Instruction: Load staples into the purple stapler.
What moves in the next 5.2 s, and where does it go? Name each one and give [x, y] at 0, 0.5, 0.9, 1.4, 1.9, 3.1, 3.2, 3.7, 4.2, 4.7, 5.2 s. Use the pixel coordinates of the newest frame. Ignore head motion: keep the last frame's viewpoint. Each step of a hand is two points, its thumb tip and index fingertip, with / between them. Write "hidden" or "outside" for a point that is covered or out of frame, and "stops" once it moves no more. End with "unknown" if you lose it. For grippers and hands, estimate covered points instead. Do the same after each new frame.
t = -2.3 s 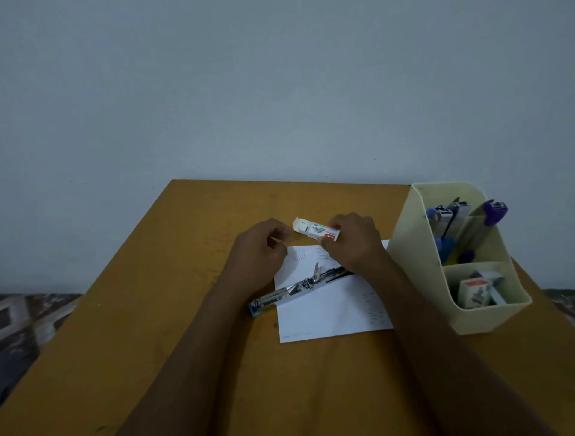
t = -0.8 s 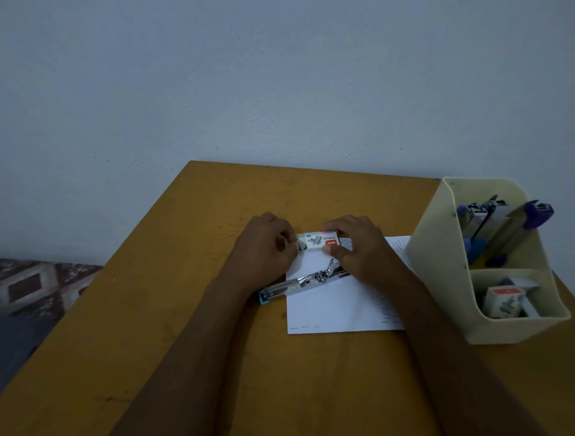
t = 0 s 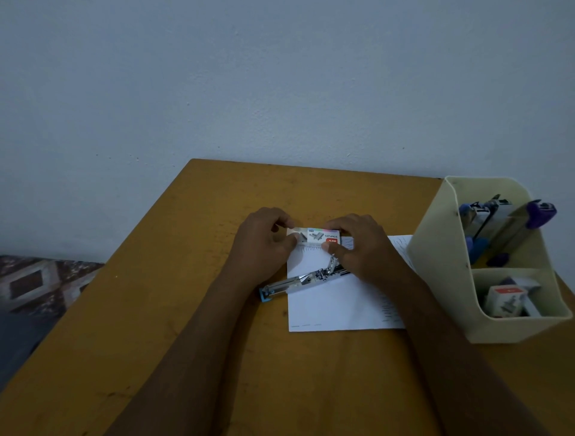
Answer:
light blue metal stapler: [306, 280] [306, 280] [306, 280] [306, 280] [306, 280] [330, 268] stops
strip of staples: hidden [297, 236] [298, 233] [307, 229] [319, 235] [337, 255] [335, 258] [332, 262] [328, 267] hidden hidden
left hand: [298, 231]/[294, 226] [295, 236]/[296, 233] [293, 232]/[292, 234] [300, 234]/[301, 232] [310, 238]/[311, 233] [337, 269]/[326, 265] [334, 271]/[327, 264] [324, 265]/[320, 259] stops
right hand: [323, 240]/[323, 223] [323, 241]/[324, 223] [323, 242]/[324, 225] [327, 224]/[325, 221] [322, 237]/[320, 237] [337, 253]/[338, 250] [336, 256]/[337, 254] [336, 262]/[335, 259] [335, 266]/[329, 259] [333, 270]/[315, 263] [343, 268]/[341, 253]

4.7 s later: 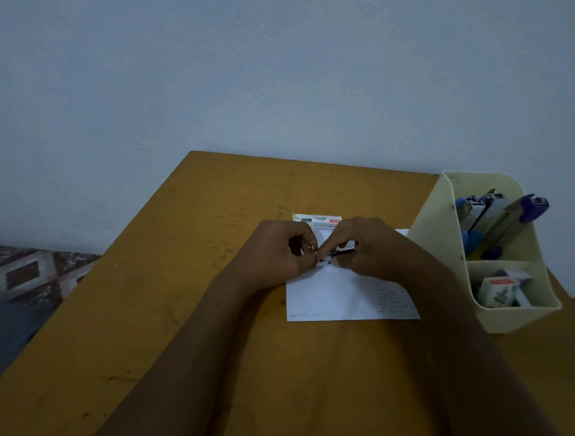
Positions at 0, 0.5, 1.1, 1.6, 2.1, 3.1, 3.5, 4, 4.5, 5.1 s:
light blue metal stapler: [325, 260] [327, 257] [328, 257] [326, 257] [319, 254] [309, 237] [309, 226] [281, 213] [267, 226] [279, 238]
left hand: [318, 255]/[317, 250] [318, 256]/[316, 250] [312, 251]/[324, 248] [309, 252]/[331, 250] [314, 269]/[308, 247] [300, 225]/[292, 197] [313, 235]/[309, 224] [284, 227]/[283, 225] [273, 232]/[269, 218] [297, 246]/[287, 229]
right hand: [331, 261]/[313, 255] [340, 259]/[338, 245] [345, 258]/[340, 251] [346, 254]/[337, 245] [350, 245]/[344, 244] [332, 233]/[339, 231] [313, 226]/[321, 224] [315, 234]/[313, 225] [320, 227]/[327, 222] [322, 227]/[328, 222]

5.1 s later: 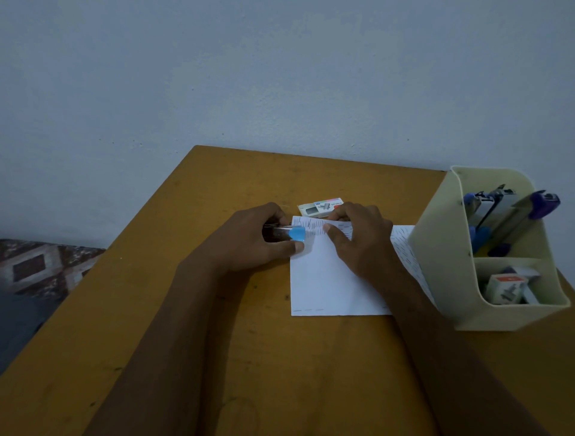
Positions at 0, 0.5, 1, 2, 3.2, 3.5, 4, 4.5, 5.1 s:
left hand: [302, 241]/[292, 224] [307, 244]/[296, 215] [311, 252]/[299, 219] [312, 237]/[300, 232] [315, 243]/[301, 231] [316, 245]/[294, 239] [315, 238]/[292, 232] [311, 235]/[297, 227] [312, 240]/[287, 236]

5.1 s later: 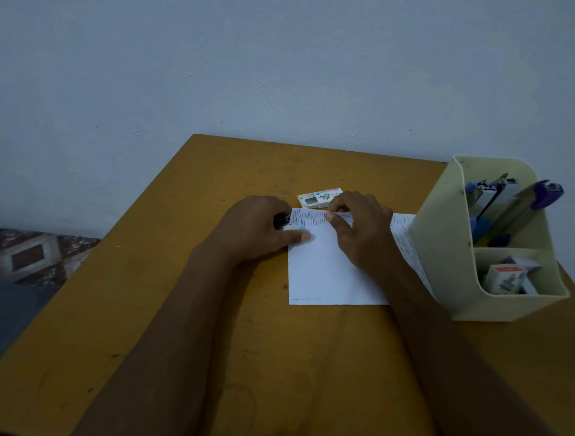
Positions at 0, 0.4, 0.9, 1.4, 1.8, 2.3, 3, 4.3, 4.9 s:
left hand: [311, 230]/[285, 226] [307, 227]/[290, 219] [308, 225]/[292, 218] [308, 225]/[287, 226] [310, 227]/[286, 227] [310, 229]/[288, 222] [289, 178]/[291, 208] [302, 233]/[287, 216] [310, 227]/[295, 213]
right hand: [330, 212]/[330, 211] [329, 212]/[329, 211] [329, 212]/[330, 212] [330, 213]/[329, 212] [330, 212]/[329, 212] [329, 212]/[330, 212] [294, 208]/[290, 205] [318, 214]/[319, 205] [321, 214]/[319, 208]

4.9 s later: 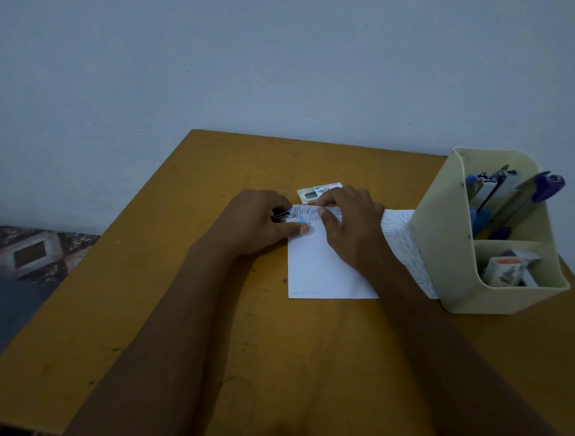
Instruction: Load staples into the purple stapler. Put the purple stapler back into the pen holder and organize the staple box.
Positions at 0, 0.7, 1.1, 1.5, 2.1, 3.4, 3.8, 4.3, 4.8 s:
light blue metal stapler: [285, 216] [284, 216] [286, 217] [266, 206] [286, 190] [555, 183] [526, 189] [518, 195] [510, 200]
purple metal stapler: [526, 207] [526, 207] [526, 207] [526, 207] [526, 207] [526, 207] [526, 207] [538, 194] outside
left hand: [310, 221]/[295, 208] [308, 221]/[294, 213] [307, 221]/[287, 218] [278, 216]/[272, 188] [289, 202]/[289, 180] [548, 191]/[558, 155] [526, 189]/[517, 167] [563, 174]/[547, 164] outside
right hand: [321, 208]/[319, 202] [322, 209]/[319, 204] [322, 209]/[318, 205] [318, 214]/[318, 198] [325, 222]/[326, 212] [566, 212]/[566, 180] [563, 213]/[563, 183] [565, 220]/[560, 183] [561, 135]/outside

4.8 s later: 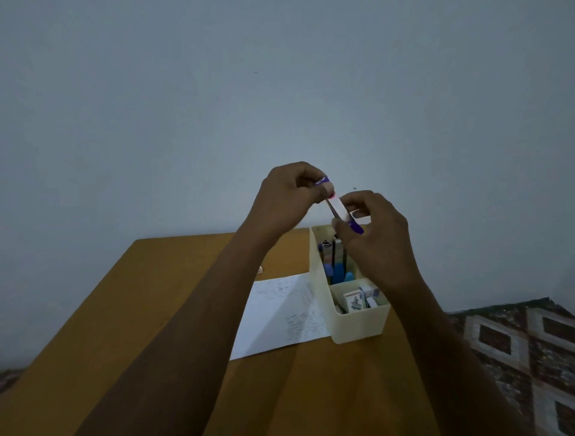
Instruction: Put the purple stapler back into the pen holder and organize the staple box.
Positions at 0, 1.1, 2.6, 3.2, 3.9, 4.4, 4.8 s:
purple metal stapler: [340, 206] [247, 281] [253, 283] [255, 285] [257, 287] [255, 288] [242, 289]
left hand: [327, 184]/[327, 179] [240, 281]/[241, 281] [245, 282]/[249, 283] [248, 284]/[255, 284] [252, 286]/[257, 287] [249, 283]/[251, 285] [218, 266]/[223, 265]
right hand: [333, 218]/[343, 197] [255, 276]/[252, 273] [258, 274]/[255, 272] [261, 277]/[256, 277] [263, 277]/[262, 282] [265, 279]/[265, 273] [262, 274]/[268, 270]

